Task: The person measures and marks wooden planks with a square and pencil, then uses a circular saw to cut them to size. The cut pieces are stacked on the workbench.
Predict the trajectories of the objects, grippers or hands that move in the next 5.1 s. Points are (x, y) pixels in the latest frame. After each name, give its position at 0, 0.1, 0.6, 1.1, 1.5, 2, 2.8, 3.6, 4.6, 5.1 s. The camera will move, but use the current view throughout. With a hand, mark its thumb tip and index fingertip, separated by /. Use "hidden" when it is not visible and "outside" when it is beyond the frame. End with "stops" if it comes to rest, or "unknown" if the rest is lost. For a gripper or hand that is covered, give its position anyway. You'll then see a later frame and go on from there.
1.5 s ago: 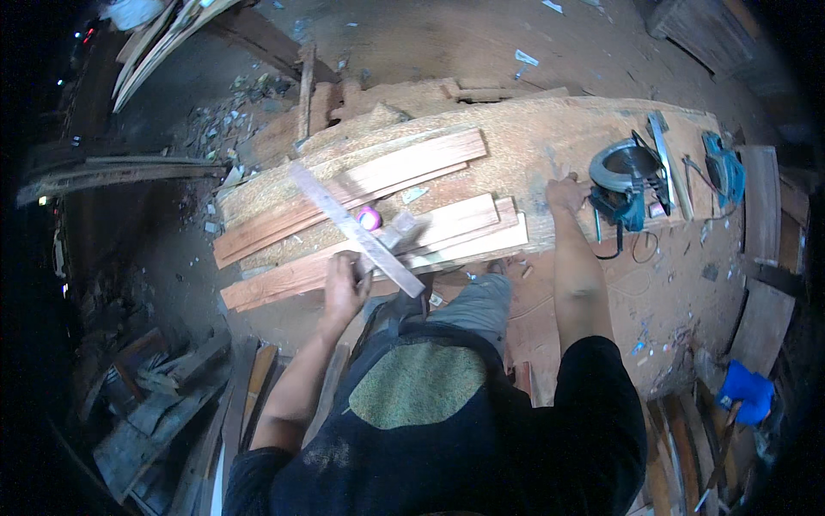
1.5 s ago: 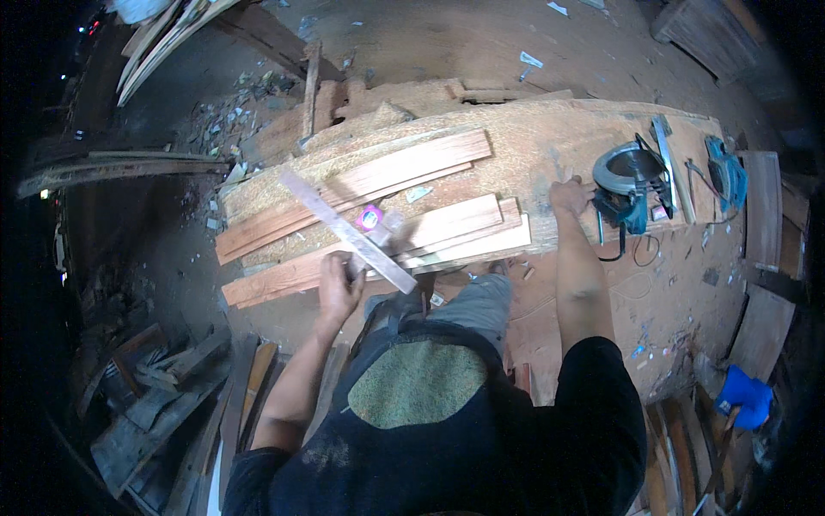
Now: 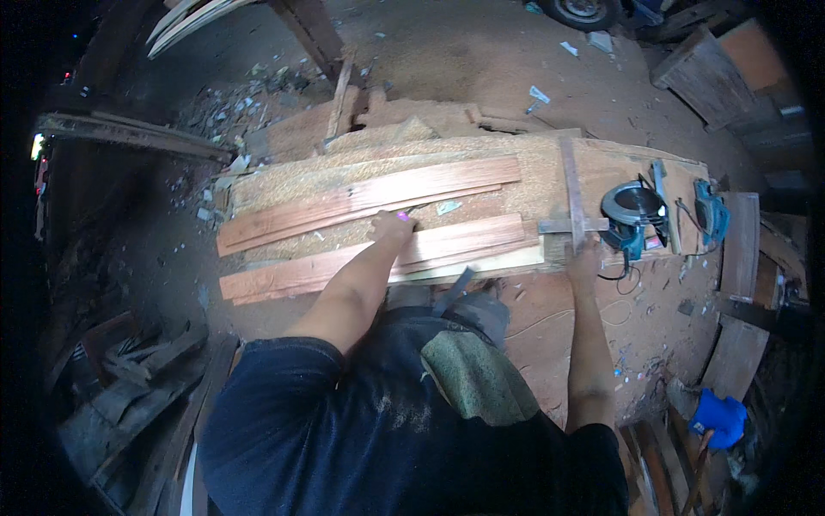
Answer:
pink tape measure: (402, 217) (404, 216) (399, 218) (406, 229) (415, 257) (515, 268) (476, 232) (542, 222) (541, 226) (528, 217)
left hand: (417, 223)/(382, 217) (415, 221)/(383, 216) (402, 223)/(381, 217) (414, 220)/(393, 221) (409, 236)/(422, 245) (273, 271)/(282, 270) (356, 310)/(357, 310) (400, 330)/(401, 332) (412, 332)/(411, 334) (420, 340)/(418, 340)
right hand: (568, 245)/(584, 235) (554, 246)/(569, 235) (446, 251)/(457, 240) (459, 262)/(469, 251) (397, 272)/(409, 232) (493, 281)/(488, 262) (464, 246)/(463, 230) (537, 236)/(532, 216) (538, 238)/(531, 218) (522, 227)/(513, 213)

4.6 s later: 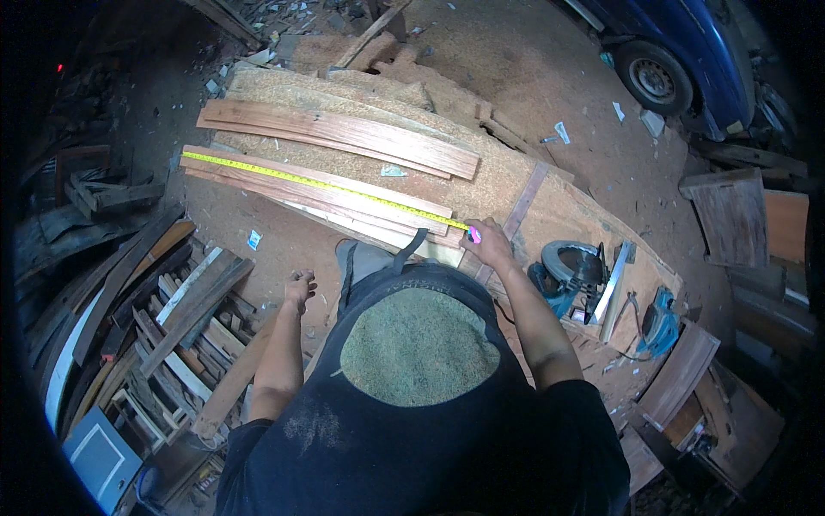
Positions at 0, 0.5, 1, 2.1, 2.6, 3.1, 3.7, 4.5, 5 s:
pink tape measure: (473, 235) (462, 220) (473, 171) (493, 170) (489, 174) (475, 189) hidden hidden (490, 215)
reddish wooden plank: (313, 183) (313, 183) (313, 183) (313, 183) (313, 183) (313, 183) (313, 183) (318, 147) (352, 102)
left hand: (312, 270)/(311, 272) (315, 281)/(315, 280) (323, 300)/(325, 303) (321, 292)/(321, 294) (318, 293)/(317, 294) (320, 294)/(321, 295) (303, 286)/(304, 290) (284, 140)/(302, 141) (302, 197)/(300, 166)
right hand: (463, 243)/(468, 222) (450, 224)/(452, 208) (464, 175)/(466, 163) (480, 177)/(484, 160) (478, 180)/(483, 163) (464, 192)/(466, 169) (460, 221)/(482, 186) (453, 203)/(455, 166) (462, 227)/(481, 213)

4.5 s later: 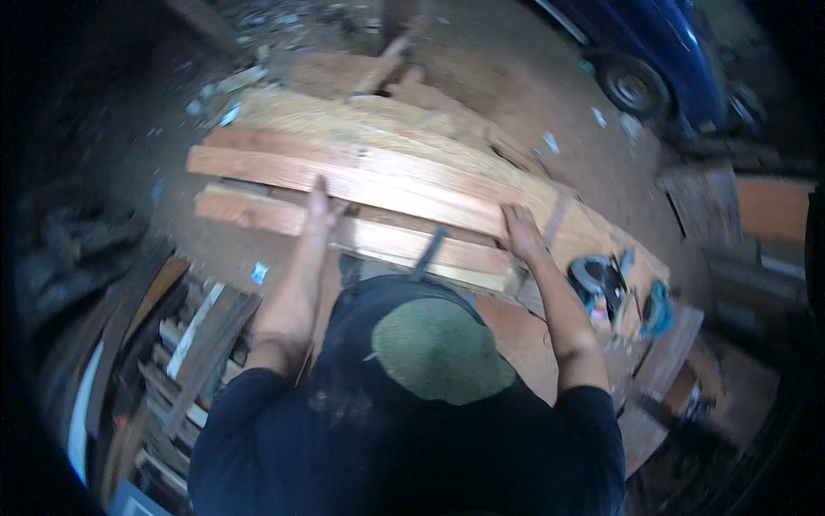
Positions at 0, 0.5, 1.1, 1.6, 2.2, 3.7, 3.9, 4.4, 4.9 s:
wooden T-square guide: (552, 230) (552, 230) (552, 230) (552, 230) (552, 230) (552, 230) (552, 230) (552, 230) (567, 268)
reddish wooden plank: (351, 183) (384, 134) (370, 133) (361, 142) (345, 166) (377, 167) (377, 167) (377, 167) hidden
reddish wooden plank: (358, 235) (362, 237) (348, 239) (348, 239) (348, 239) (362, 240) (365, 214) (374, 180) (392, 179)
reddish wooden plank: (355, 154) (355, 154) (355, 154) (356, 168) (346, 189) hidden hidden hidden hidden
reddish wooden plank: (361, 174) (361, 174) (361, 174) (349, 180) (343, 190) (363, 191) hidden hidden hidden
left hand: (317, 177)/(333, 177) (339, 236)/(333, 203) (371, 150)/(358, 123) (355, 168)/(364, 130) (338, 180)/(343, 150) (311, 244)/(326, 210) (306, 221)/(323, 185) (338, 189)/(351, 152) (432, 207)/(455, 177)
right hand: (502, 238)/(503, 204) (500, 254)/(514, 240) (489, 183)/(505, 159) (501, 181)/(529, 179) (492, 202)/(509, 199) (494, 272)/(509, 271) (507, 246)/(519, 244) (523, 270)/(536, 274) (524, 298)/(535, 300)

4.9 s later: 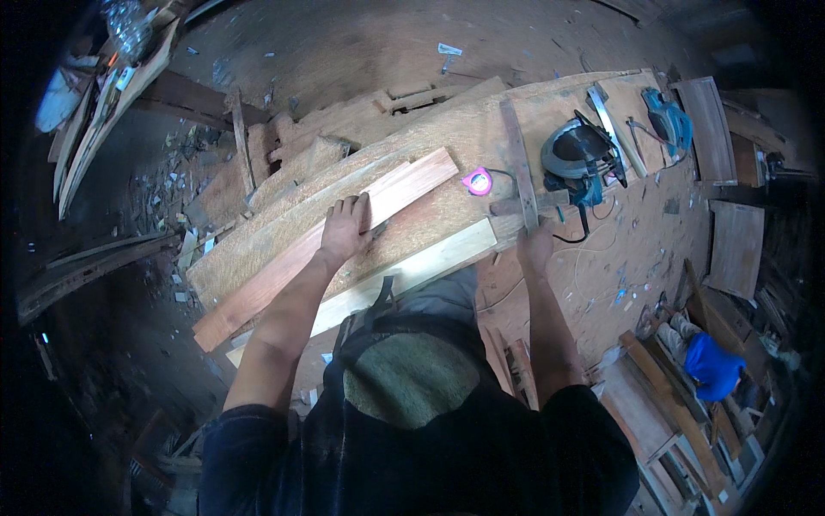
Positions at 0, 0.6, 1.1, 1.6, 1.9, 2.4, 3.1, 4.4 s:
teal circular saw: (579, 160) (579, 160) (579, 160) (578, 158) (596, 155) (508, 213) (435, 219) (432, 215)
wooden T-square guide: (525, 187) (401, 195) (399, 194) (406, 186) (403, 184) (396, 190) (382, 201) (381, 197)
pink tape measure: (478, 182) (478, 182) (482, 172) (500, 164) stops
reddish wooden plank: (322, 241) (327, 235) (328, 235) (332, 234) (327, 235) (320, 242) (301, 255) (303, 255)
left hand: (368, 234)/(360, 194) (378, 232)/(365, 186) (394, 233)/(384, 185) (403, 228)/(389, 179) (402, 227)/(390, 177) (402, 227)/(388, 174) (404, 220)/(394, 171) (401, 217)/(393, 171)
right hand: (524, 228)/(536, 220) (419, 240)/(431, 219) (483, 184)/(476, 170) (555, 199)/(559, 188) (574, 190)/(580, 183) (542, 230)/(544, 222) (472, 234)/(473, 224) (468, 231)/(470, 221)

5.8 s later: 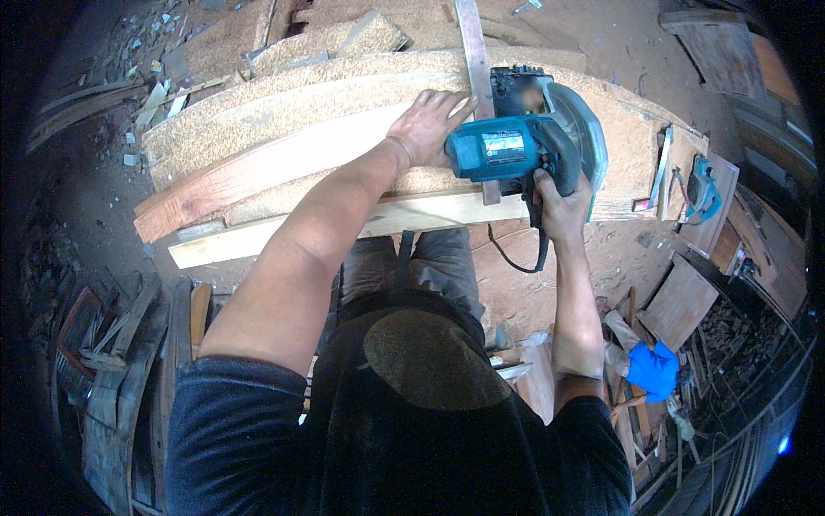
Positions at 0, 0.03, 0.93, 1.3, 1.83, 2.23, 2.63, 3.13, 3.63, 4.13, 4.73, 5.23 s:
teal circular saw: (528, 139) (529, 138) (559, 112) (632, 191) (656, 173) (645, 175) stops
wooden T-square guide: (481, 97) (481, 96) (507, 137) (500, 136) (480, 156) (474, 212) (478, 237) (789, 282) (710, 216) (748, 330) hidden hidden
pale yellow wooden plank: (363, 221) (363, 221) (363, 221) (363, 221) (363, 221) (363, 221) (363, 221) (363, 221) (363, 221) (353, 217) (311, 237) (236, 162)
left hand: (452, 153)/(472, 100) (452, 153)/(473, 100) (456, 162)/(472, 117) (434, 157)/(444, 94) (412, 170)/(408, 148) (447, 231)/(418, 225) (461, 247)/(426, 245) (638, 463)/(638, 453) outside outside outside outside
right hand: (538, 170)/(542, 163) (538, 171)/(541, 159) (528, 125)/(531, 114) (612, 187)/(616, 170) (607, 166)/(613, 161) (519, 123)/(513, 114) (502, 183)/(491, 166) (664, 207)/(666, 176) (679, 199)/(678, 206) (508, 205)/(518, 168) (470, 242)/(458, 201) (450, 111)/(419, 62)

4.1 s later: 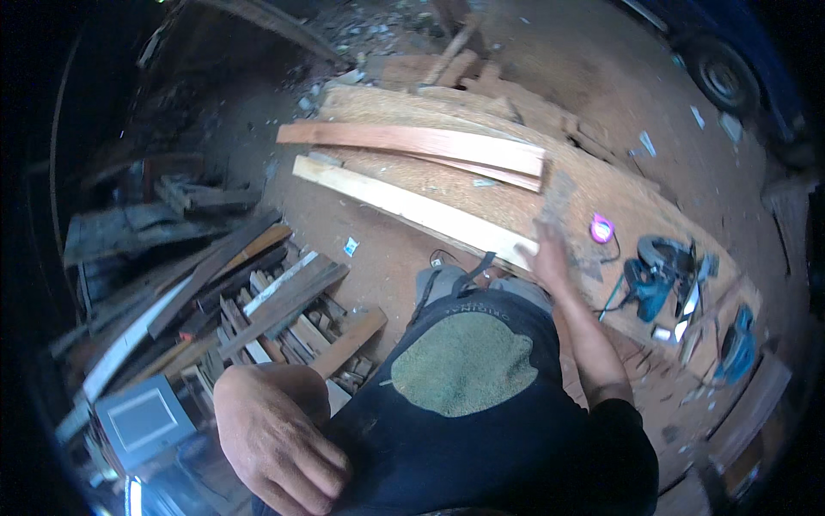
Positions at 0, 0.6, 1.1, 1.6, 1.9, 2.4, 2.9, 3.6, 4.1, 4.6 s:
pale yellow wooden plank: (415, 209) (384, 200) (371, 132) (361, 136) (332, 166) stops
bundle of pale planks: hidden (365, 420) (365, 420) (365, 420) (365, 420) (365, 420) (357, 424) (369, 381) (332, 398) (222, 414)
left hand: (279, 514)/(305, 506) outside outside outside outside outside (320, 463)/(313, 472) (339, 430)/(319, 451) (296, 445)/(277, 452) (199, 475)/(177, 459)
right hand: (522, 246)/(539, 219) (479, 259)/(486, 227) (505, 161)/(495, 121) (488, 158)/(484, 121) (426, 224)/(415, 192) (387, 297)/(380, 275) (340, 375)/(331, 361) (300, 430)/(315, 424) (292, 456)/(267, 423) (317, 389)/(280, 345)

